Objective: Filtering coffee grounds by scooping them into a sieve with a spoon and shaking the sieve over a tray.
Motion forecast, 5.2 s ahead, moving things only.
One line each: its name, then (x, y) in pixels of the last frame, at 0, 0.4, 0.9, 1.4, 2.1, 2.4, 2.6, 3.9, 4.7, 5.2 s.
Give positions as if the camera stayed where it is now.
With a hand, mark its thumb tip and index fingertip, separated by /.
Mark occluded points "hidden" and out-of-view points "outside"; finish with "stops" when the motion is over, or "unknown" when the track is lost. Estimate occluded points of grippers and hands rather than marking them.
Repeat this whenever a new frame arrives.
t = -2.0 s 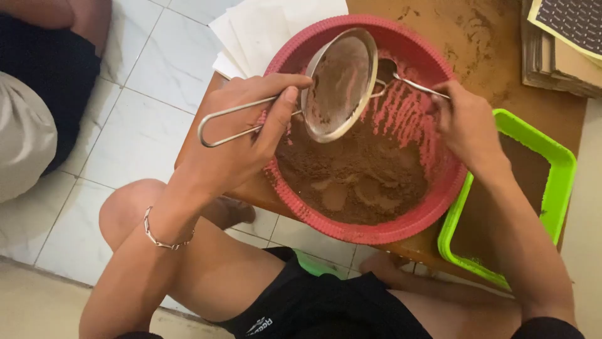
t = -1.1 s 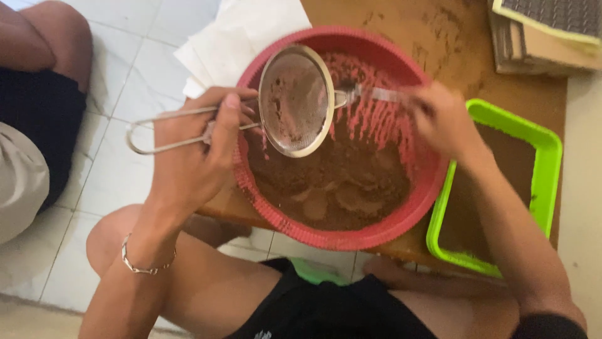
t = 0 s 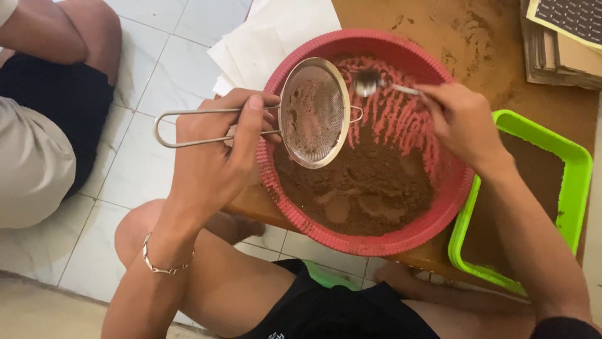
metal mesh sieve with wire handle: (309, 113) (308, 114) (309, 110) (297, 97) (298, 105) (299, 104) (300, 109) (355, 134) (366, 136) (362, 136)
metal spoon: (393, 87) (375, 135) (384, 100) (360, 109) (375, 79) (373, 134) (377, 165) (422, 132) (413, 141) (409, 139)
left hand: (257, 103)/(277, 102) (253, 100)/(273, 101) (257, 93)/(277, 103) (229, 89)/(256, 117) (235, 85)/(261, 98) (242, 87)/(264, 99) (250, 91)/(269, 97) (302, 112)/(322, 121) (295, 107)/(318, 140) (295, 108)/(321, 115)
right hand: (425, 100)/(414, 88) (416, 133)/(387, 129) (424, 117)/(410, 101) (397, 114)/(370, 106) (405, 96)/(394, 80) (420, 130)/(388, 126) (431, 172)/(400, 160) (466, 148)/(449, 131) (458, 160)/(444, 141) (453, 155)/(437, 139)

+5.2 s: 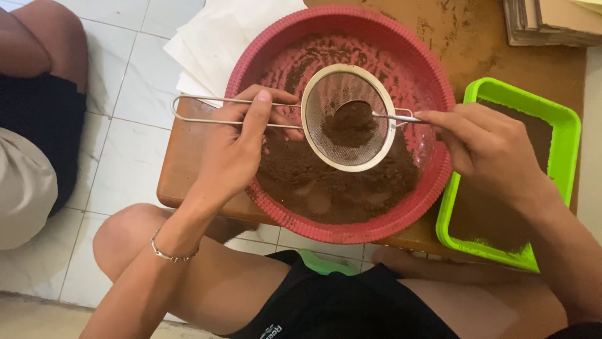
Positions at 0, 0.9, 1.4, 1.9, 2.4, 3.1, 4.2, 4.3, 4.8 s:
metal mesh sieve with wire handle: (340, 118) (336, 114) (334, 118) (337, 114) (339, 118) (330, 117) (323, 91) (320, 89) (316, 78)
metal spoon: (393, 117) (387, 114) (393, 113) (398, 114) (394, 108) (390, 110) (420, 152) (423, 146) (413, 74)
left hand: (265, 96)/(296, 100) (264, 95)/(297, 100) (263, 99)/(295, 108) (264, 93)/(295, 100) (268, 97)/(299, 105) (260, 96)/(293, 104) (250, 90)/(279, 119) (246, 88)/(273, 84) (218, 71)/(258, 68)
right hand: (439, 129)/(422, 114) (431, 127)/(414, 112) (438, 133)/(423, 112) (444, 135)/(430, 116) (438, 126)/(422, 108) (433, 129)/(417, 111) (471, 176)/(453, 159) (461, 167)/(448, 149) (425, 94)/(421, 74)

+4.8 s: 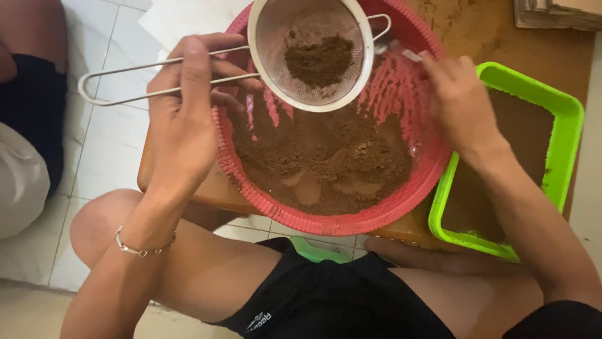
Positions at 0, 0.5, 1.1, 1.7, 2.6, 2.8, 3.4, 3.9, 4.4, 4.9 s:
metal mesh sieve with wire handle: (303, 54) (293, 40) (291, 47) (285, 50) (282, 48) (284, 52) (283, 65) (281, 54) (251, 57) (271, 53)
metal spoon: (409, 55) (397, 135) (393, 113) (407, 79) (393, 145) (412, 109) (390, 143) (391, 48) (393, 101) (361, 117)
left hand: (193, 44)/(240, 43) (169, 38)/(230, 43) (171, 41)/(239, 74) (172, 43)/(240, 79) (165, 43)/(230, 71) (164, 43)/(227, 48) (176, 50)/(241, 84) (166, 50)/(233, 87) (142, 53)/(226, 84) (150, 49)/(213, 44)
right hand: (422, 76)/(418, 54) (452, 153)/(422, 134) (435, 131)/(411, 116) (431, 100)/(417, 80) (448, 173)/(417, 146) (453, 132)/(437, 109) (449, 171)/(415, 140) (418, 69)/(406, 47) (437, 120)/(413, 96) (413, 119)/(382, 108)

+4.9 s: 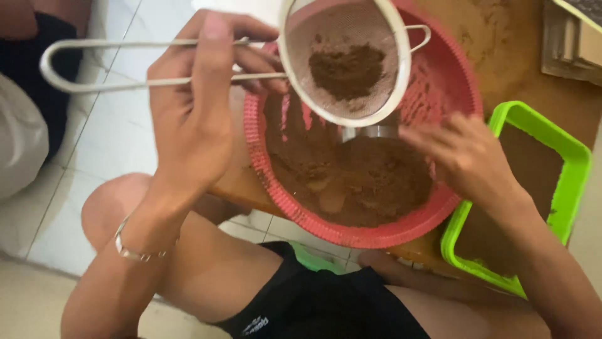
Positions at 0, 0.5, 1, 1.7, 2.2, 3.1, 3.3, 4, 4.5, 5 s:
metal mesh sieve with wire handle: (337, 57) (338, 48) (340, 53) (337, 54) (333, 46) (317, 43) (317, 40) (307, 60) (303, 63) (311, 69)
metal spoon: (379, 132) (413, 68) (394, 151) (410, 111) (424, 79) hidden hidden hidden (316, 142) hidden
left hand: (219, 29)/(274, 36) (227, 27)/(282, 77) (244, 41)/(290, 84) (243, 42)/(280, 41) (234, 35)/(273, 31) (201, 38)/(246, 26) (204, 43)/(244, 30) (213, 46)/(258, 36) (211, 52)/(260, 48) (222, 53)/(267, 46)
right hand: (429, 143)/(402, 127) (430, 88)/(420, 66) (456, 166)/(426, 144) (397, 112)/(380, 83) (440, 93)/(424, 71) (440, 96)/(429, 84) (405, 79)/(403, 63) (401, 123)/(385, 106) (367, 151)/(341, 141) (377, 107)/(371, 96)

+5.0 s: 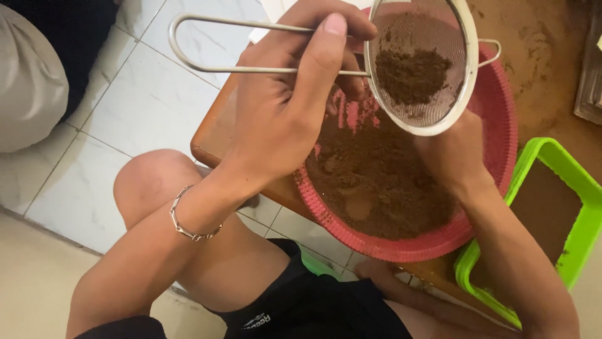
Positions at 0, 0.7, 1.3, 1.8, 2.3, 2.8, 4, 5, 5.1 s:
metal mesh sieve with wire handle: (414, 60) (407, 59) (424, 62) (458, 50) (445, 90) (431, 110) (394, 139) (408, 146) (398, 134)
metal spoon: hidden hidden hidden (454, 135) (498, 206) stops
left hand: (333, 31)/(368, 32) (327, 26)/(360, 19) (327, 19)/(364, 24) (332, 20)/(369, 31) (370, 60)/(384, 67) (368, 71)/(379, 83) (339, 63)/(357, 96) (344, 63)/(365, 98) (331, 56)/(354, 90)
right hand: (419, 118)/(416, 106) (442, 133)/(429, 114) (454, 154)/(434, 136) (476, 155)/(458, 129) (494, 208)/(497, 181) (527, 250)/(543, 222) (477, 256)/(483, 244) (541, 290)/(547, 281) (544, 293)/(550, 282)

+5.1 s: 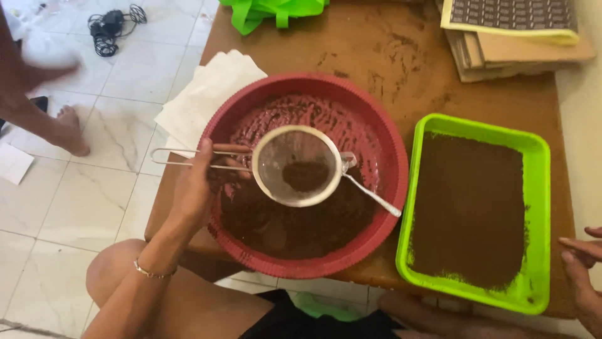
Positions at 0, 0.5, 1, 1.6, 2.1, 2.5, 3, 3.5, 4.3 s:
metal mesh sieve with wire handle: (291, 166) (284, 154) (292, 150) (295, 153) (318, 130) (387, 172) (422, 199) (453, 231) (447, 213)
left hand: (203, 139)/(241, 150) (199, 135)/(238, 143) (228, 151)/(248, 143) (231, 150)/(248, 156) (258, 147)/(271, 139) (321, 198)/(337, 182) (370, 220)/(382, 205) (379, 223)/(405, 222) (376, 206)/(396, 204)
right hand: (569, 258)/(567, 244) (565, 250)/(562, 234) (559, 255)/(556, 240) (494, 284)/(487, 256) (479, 230)/(475, 210) (484, 222)/(481, 205) (494, 211)/(492, 198) (487, 209)/(481, 199) (572, 216)/(576, 202)

